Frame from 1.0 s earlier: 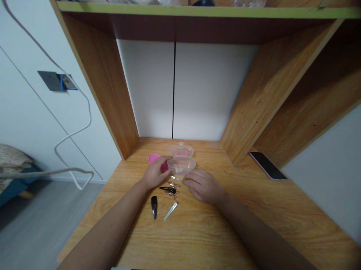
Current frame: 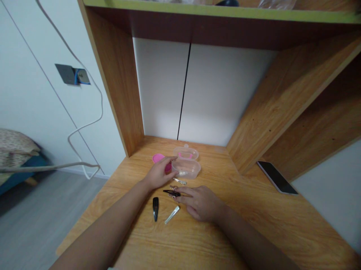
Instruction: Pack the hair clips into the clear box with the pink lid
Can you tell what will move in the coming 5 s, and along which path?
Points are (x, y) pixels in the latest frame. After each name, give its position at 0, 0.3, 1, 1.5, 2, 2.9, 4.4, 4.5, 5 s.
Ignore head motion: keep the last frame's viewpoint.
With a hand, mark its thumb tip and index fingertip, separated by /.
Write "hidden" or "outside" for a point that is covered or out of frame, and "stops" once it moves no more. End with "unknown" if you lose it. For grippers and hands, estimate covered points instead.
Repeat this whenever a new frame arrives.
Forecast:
black snap hair clip: (172, 193) (174, 197) (185, 187) (183, 172) (177, 161) (175, 163) (179, 167) stops
black snap hair clip: (156, 208) (156, 208) (156, 208) (156, 208) (155, 208) (177, 192) (182, 190) (185, 189) (183, 178)
left hand: (176, 172)/(177, 159) (176, 172)/(177, 159) (172, 166)/(174, 156) (179, 174)/(179, 175) (173, 166)/(176, 163) (174, 166)/(175, 166) (176, 169)/(177, 170) (176, 169)/(177, 170) (177, 169)/(179, 167)
right hand: (187, 205)/(173, 199) (188, 203)/(177, 198) (191, 191)/(183, 189) (189, 188)/(184, 184) (164, 254)/(151, 220) (179, 199)/(177, 194) (186, 194)/(184, 194) (186, 192)/(185, 191) (189, 185)/(185, 183)

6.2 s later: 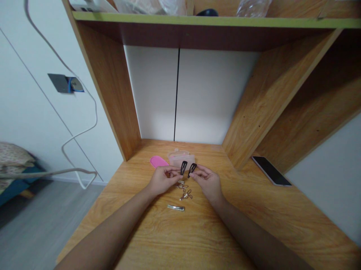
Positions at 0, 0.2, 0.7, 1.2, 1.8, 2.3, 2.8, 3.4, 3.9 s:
black snap hair clip: (183, 167) (184, 167) (186, 173) (177, 163) (179, 173) (178, 165) (182, 167) (183, 169) (183, 169)
black snap hair clip: (192, 170) (191, 170) (188, 172) (178, 164) (180, 174) (179, 165) (183, 167) (184, 169) (184, 169)
left hand: (184, 177)/(182, 170) (184, 178)/(183, 170) (187, 183)/(184, 177) (171, 165)/(174, 164) (174, 170)/(179, 170) (172, 167)/(176, 164) (174, 168)/(177, 164) (176, 172)/(177, 171) (176, 172)/(177, 167)
right hand: (190, 174)/(194, 166) (189, 175)/(193, 167) (187, 177)/(189, 170) (193, 173)/(191, 167) (194, 174)/(198, 157) (193, 175)/(190, 167) (193, 175)/(190, 168) (195, 175)/(193, 164) (198, 172)/(195, 164)

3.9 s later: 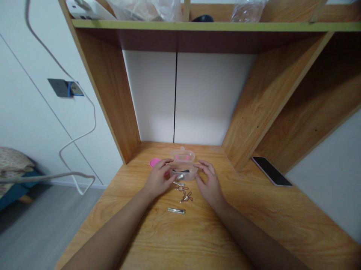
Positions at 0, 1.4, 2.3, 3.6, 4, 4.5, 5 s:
gold bow hair clip: (181, 187) (178, 188) (181, 179) (178, 172) (174, 166) (171, 162) (175, 164)
gold bow hair clip: (186, 197) (187, 198) (191, 179) (190, 173) (194, 164) (203, 159) (197, 162)
left hand: (176, 174)/(176, 169) (169, 188)/(177, 191) (175, 184)/(175, 184) (172, 171)/(174, 170) (167, 167)/(170, 168) (162, 165)/(166, 168) (167, 166)/(170, 162)
right hand: (198, 174)/(194, 166) (184, 204)/(181, 199) (197, 182)/(196, 181) (196, 179)/(194, 168) (201, 171)/(199, 165) (207, 165)/(208, 161) (202, 171)/(199, 163)

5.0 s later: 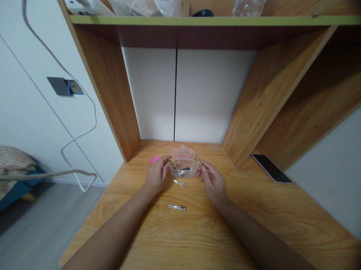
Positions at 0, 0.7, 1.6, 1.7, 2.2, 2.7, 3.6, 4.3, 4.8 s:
gold bow hair clip: (176, 161) (180, 168) (185, 167) (185, 167) (179, 161) (180, 161) (180, 169) stops
gold bow hair clip: (197, 160) (198, 168) (194, 167) (194, 167) (197, 163) (192, 162) (189, 169) hidden hidden
silver alligator hair clip: (177, 207) (177, 207) (177, 207) (177, 207) (177, 207) (177, 207) (177, 207) (178, 205) (179, 191)
left hand: (168, 164)/(170, 159) (183, 171)/(185, 173) (187, 172)/(187, 172) (187, 173)/(186, 172) (176, 165)/(177, 164) (175, 164)/(177, 162) (172, 163)/(174, 163) (178, 184)/(174, 185) (178, 190)/(177, 189)
right hand: (202, 168)/(199, 161) (199, 170)/(198, 171) (195, 170)/(193, 172) (195, 170)/(193, 172) (198, 168)/(199, 168) (197, 168)/(196, 167) (194, 172)/(192, 172) (184, 207)/(183, 207) (187, 193)/(183, 193)

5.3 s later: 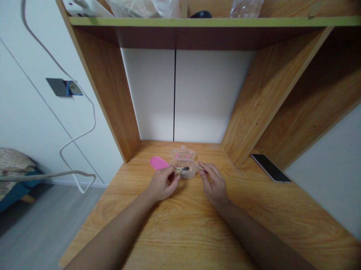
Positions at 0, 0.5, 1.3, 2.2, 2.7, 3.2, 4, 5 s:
silver alligator hair clip: (178, 172) (184, 170) (186, 173) (187, 173) (185, 176) (180, 162) (179, 170) hidden
silver alligator hair clip: (199, 168) (190, 177) (191, 176) (189, 174) (191, 173) (196, 171) (180, 176) (180, 176)
left hand: (179, 177)/(176, 180) (187, 177)/(184, 173) (189, 181)/(186, 175) (188, 179)/(188, 173) (189, 182)/(188, 177) (176, 167)/(176, 164) (165, 165)/(169, 161) (165, 180)/(165, 181)
right hand: (201, 172)/(197, 164) (193, 175)/(195, 163) (193, 173)/(194, 165) (193, 175)/(191, 171) (192, 175)/(191, 173) (198, 172)/(198, 164) (198, 172)/(196, 167) (197, 173)/(195, 169)

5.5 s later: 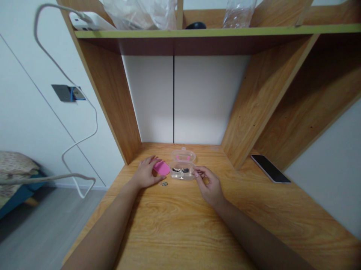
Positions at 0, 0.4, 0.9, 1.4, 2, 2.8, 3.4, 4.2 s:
pink oval lid: (161, 167) (162, 167) (159, 160) (179, 167) (183, 167) (182, 168) (181, 167) (182, 164)
left hand: (164, 177)/(162, 160) (166, 175)/(162, 161) (167, 167)/(162, 155) (177, 174)/(179, 164) (182, 176)/(185, 162) (178, 176)/(181, 164) (177, 175)/(180, 165) (183, 192)/(199, 179)
right hand: (196, 174)/(193, 170) (196, 174)/(194, 170) (191, 176)/(191, 165) (193, 175)/(190, 165) (191, 174)/(189, 164) (189, 175)/(186, 164) stops

